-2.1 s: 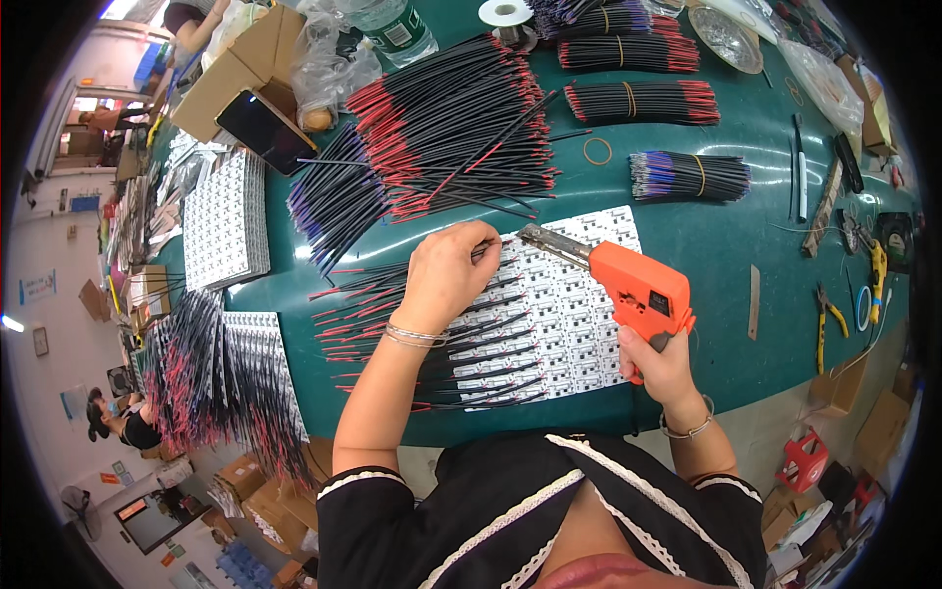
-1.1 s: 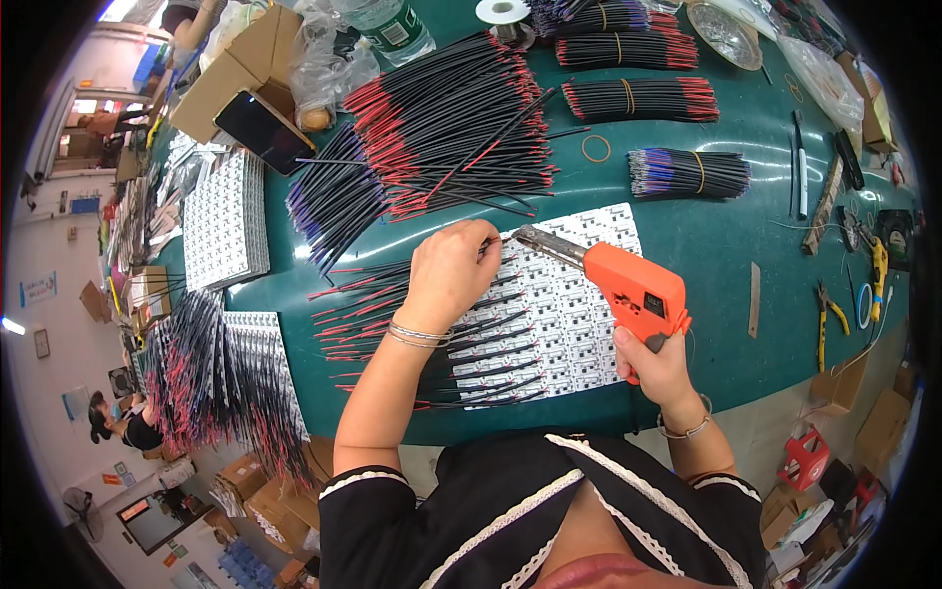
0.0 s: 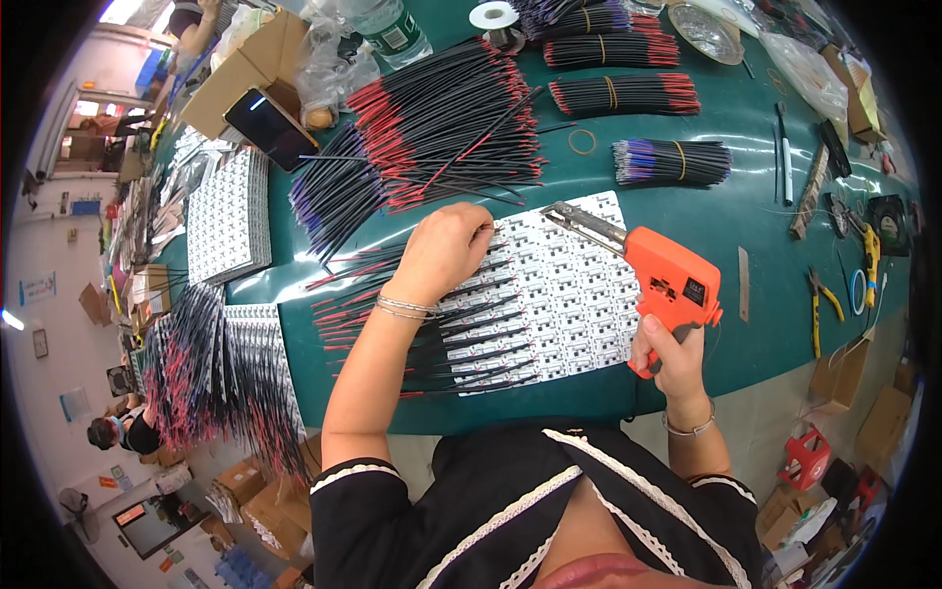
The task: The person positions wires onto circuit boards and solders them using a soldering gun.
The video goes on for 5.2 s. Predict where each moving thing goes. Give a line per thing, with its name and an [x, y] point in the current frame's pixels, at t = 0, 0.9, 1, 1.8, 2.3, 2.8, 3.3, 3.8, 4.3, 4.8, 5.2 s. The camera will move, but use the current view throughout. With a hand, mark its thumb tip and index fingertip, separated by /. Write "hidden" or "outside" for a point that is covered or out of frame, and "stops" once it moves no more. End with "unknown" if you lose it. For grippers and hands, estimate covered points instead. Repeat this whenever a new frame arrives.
orange soldering gun: [667, 268] [707, 300] [708, 299] [714, 284] [721, 317] [683, 406] [666, 416] [662, 414] [667, 414] [679, 408] [703, 389]
handful of black wires with red tips: hidden hidden hidden [215, 252] [258, 214] [533, 362] [542, 360] [543, 359] [544, 358] [551, 355] [568, 351]
left hand: [486, 229]/[486, 228] [484, 92]/[472, 79] [476, 88]/[466, 76] [199, 236]/[207, 231] [286, 210]/[283, 204] [540, 367]/[534, 355] [544, 366]/[538, 354] unknown
right hand: [647, 319]/[641, 301] [681, 344]/[675, 322] [680, 344]/[673, 321] [693, 329]/[684, 304] [693, 362]/[686, 333] [662, 444]/[657, 429] [643, 453]/[646, 430] [641, 452]/[646, 427] [643, 454]/[646, 431] [652, 448]/[654, 426] [680, 424]/[674, 396]

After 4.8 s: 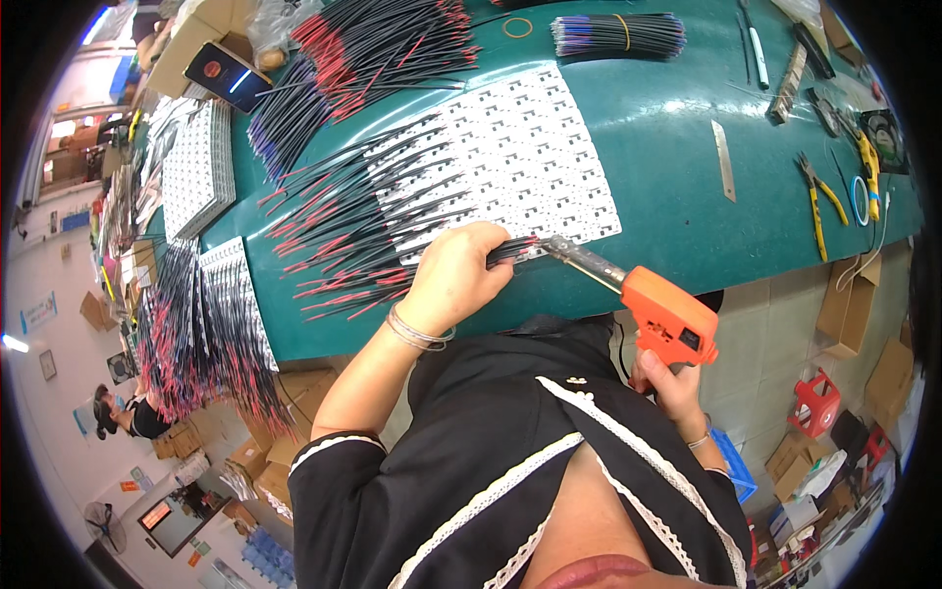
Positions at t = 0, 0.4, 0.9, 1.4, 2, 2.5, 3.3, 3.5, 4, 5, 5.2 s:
orange soldering gun: [667, 306] [693, 282] [700, 243] [695, 260] [666, 294] [651, 303] [638, 299] [650, 298] [641, 302] stops
handful of black wires with red tips: [508, 250] [526, 244] [518, 224] [495, 204] [479, 230] [482, 249] stops
left hand: [502, 262]/[498, 250] [516, 265]/[509, 251] [514, 248]/[507, 227] [487, 225]/[481, 210] [488, 239]/[483, 227] [487, 257]/[484, 240] [482, 253]/[482, 242] [483, 255]/[483, 240] [488, 255]/[486, 241] stops
right hand: [640, 355]/[641, 331] [671, 325]/[661, 295] [680, 289]/[670, 259] [668, 304]/[656, 272] [637, 346]/[639, 323] [628, 353]/[629, 322] [619, 348]/[620, 317] stops

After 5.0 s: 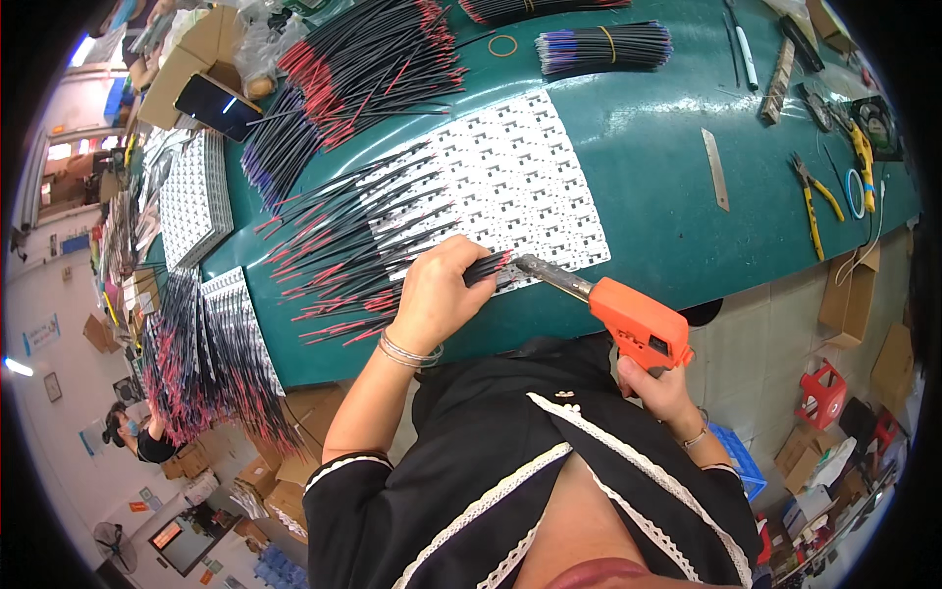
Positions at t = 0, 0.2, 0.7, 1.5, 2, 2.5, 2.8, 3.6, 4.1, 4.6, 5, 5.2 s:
orange soldering gun: [637, 317] [636, 319] [623, 303] [853, 405] [853, 405] [865, 310] [862, 391] [660, 309] [632, 310] [644, 308] [634, 310] [632, 310]
handful of black wires with red tips: [484, 268] [485, 270] [444, 266] [448, 254] [465, 273] [442, 250] [461, 253] [474, 263] [476, 264] [482, 261] stops
left hand: [488, 276]/[483, 261] [489, 274]/[483, 263] [462, 264]/[450, 261] [458, 253]/[452, 246] [466, 273]/[472, 263] [453, 250]/[455, 233] [473, 255]/[469, 243] [477, 264]/[478, 252] stops
right hand: [620, 364]/[619, 331] [620, 365]/[620, 332] [611, 351]/[614, 311] [848, 375]/[845, 372] [850, 373]/[844, 375] [838, 308]/[832, 296] [854, 360]/[850, 354] [640, 355]/[636, 325] [611, 354]/[610, 335] stops

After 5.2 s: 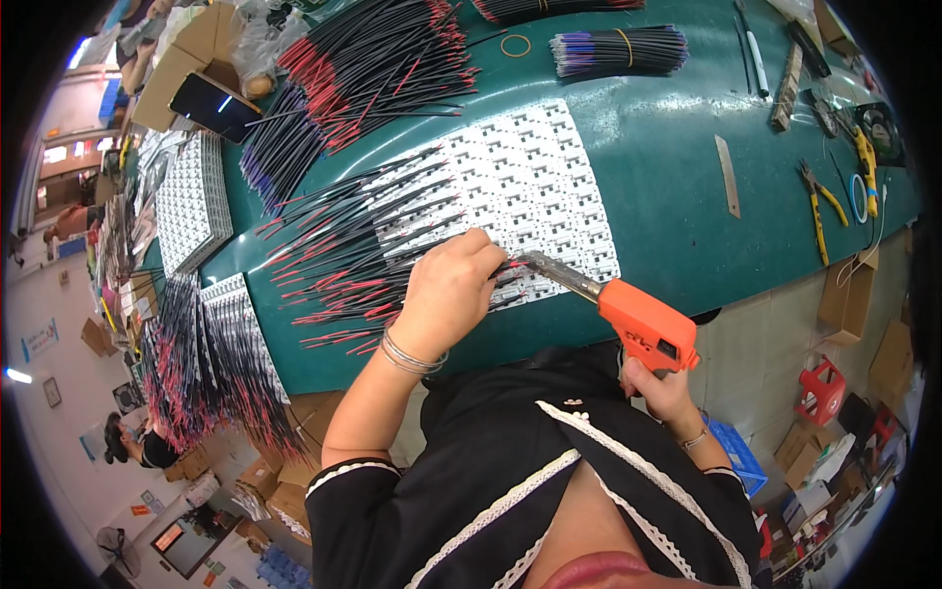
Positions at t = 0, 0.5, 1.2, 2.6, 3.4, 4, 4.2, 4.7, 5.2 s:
orange soldering gun: [645, 317] [671, 298] [642, 298] [639, 300] [656, 277] [636, 278] stops
handful of black wires with red tips: [499, 269] [479, 268] [479, 252] [494, 249] [459, 235] [477, 235] [478, 233] [480, 234] [488, 229]
left hand: [490, 275]/[497, 260] [490, 266]/[490, 253] [483, 250]/[483, 240] [480, 255]/[488, 244] [470, 236]/[467, 225] [478, 234]/[481, 224] stops
right hand: [626, 364]/[624, 339] [649, 346]/[639, 317] [624, 344]/[620, 317] [620, 347]/[617, 313] [637, 324]/[628, 306] [617, 327]/[614, 296] [614, 326]/[612, 296] [628, 321]/[621, 307] [621, 323]/[618, 307]

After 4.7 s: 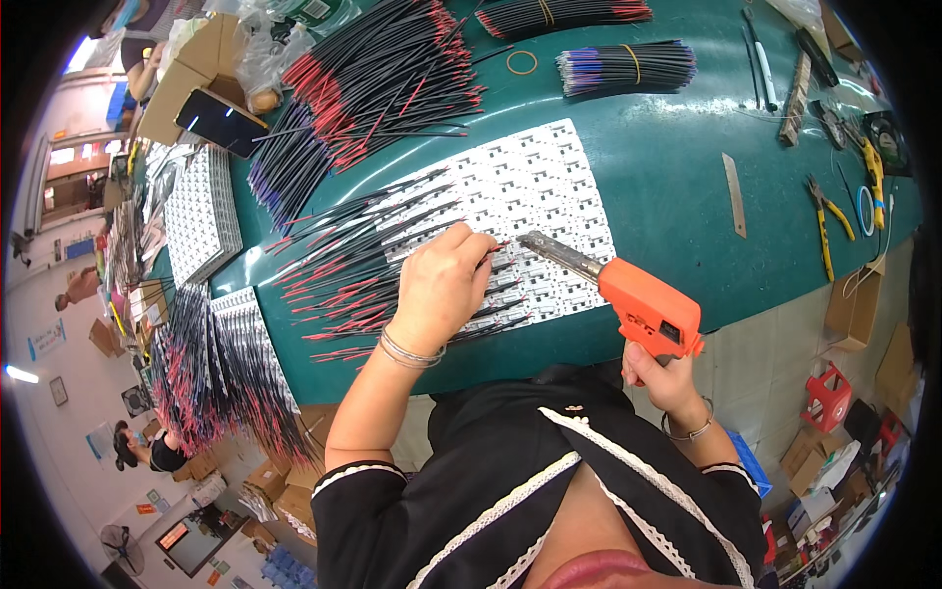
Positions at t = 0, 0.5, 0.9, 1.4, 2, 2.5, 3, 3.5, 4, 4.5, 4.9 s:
orange soldering gun: [648, 300] [641, 302] [643, 297] [654, 292] [689, 282] [701, 269] [675, 265] [641, 278] stops
handful of black wires with red tips: [487, 255] [494, 250] [491, 255] [492, 258] [440, 230] [230, 339] [400, 218] [475, 231] [480, 231] stops
left hand: [485, 254]/[488, 247] [483, 257]/[491, 248] [488, 258]/[490, 251] [490, 261]/[491, 254] [437, 236]/[434, 231] [208, 333]/[207, 317] [414, 218]/[405, 207] [484, 232]/[478, 223] stops
right hand: [631, 343]/[625, 327] [625, 345]/[622, 328] [626, 341]/[624, 332] [636, 336]/[632, 337] [661, 333]/[653, 309] [674, 318]/[663, 289] [648, 317]/[641, 294] [623, 322]/[620, 307] [622, 320]/[620, 313] stops

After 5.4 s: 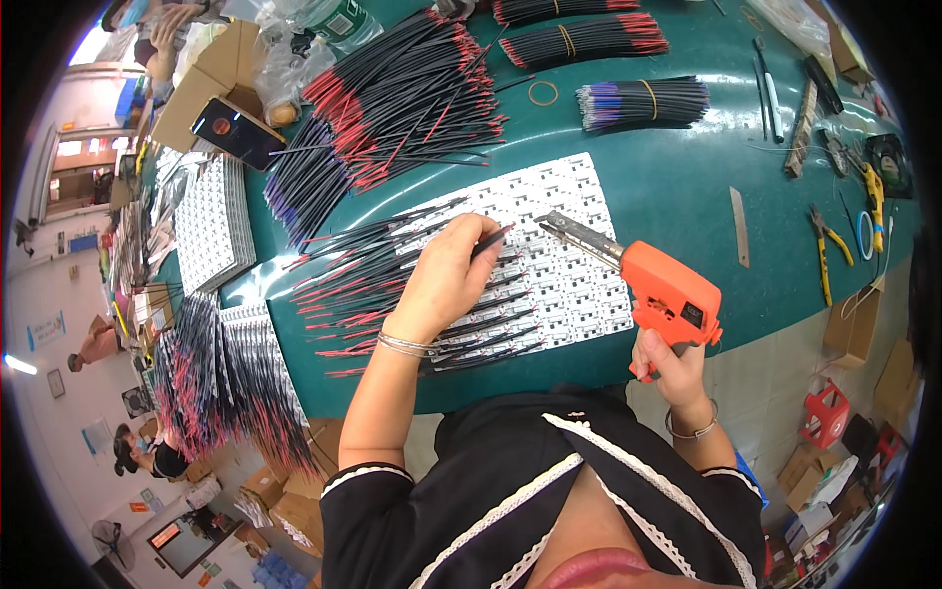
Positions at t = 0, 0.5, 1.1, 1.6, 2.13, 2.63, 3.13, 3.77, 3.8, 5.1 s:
orange soldering gun: [668, 284] [649, 284] [647, 284] [646, 286] [646, 287] [660, 279] [656, 254] [646, 261] stops
handful of black wires with red tips: [489, 241] [485, 238] [488, 239] [491, 238] [491, 235] [498, 234] [476, 218] [483, 220] stops
left hand: [497, 247]/[492, 240] [496, 244]/[489, 234] [499, 241]/[492, 234] [501, 238]/[492, 232] [501, 239]/[489, 232] [504, 241]/[492, 235] [490, 221]/[483, 212] [492, 222]/[485, 214] stops

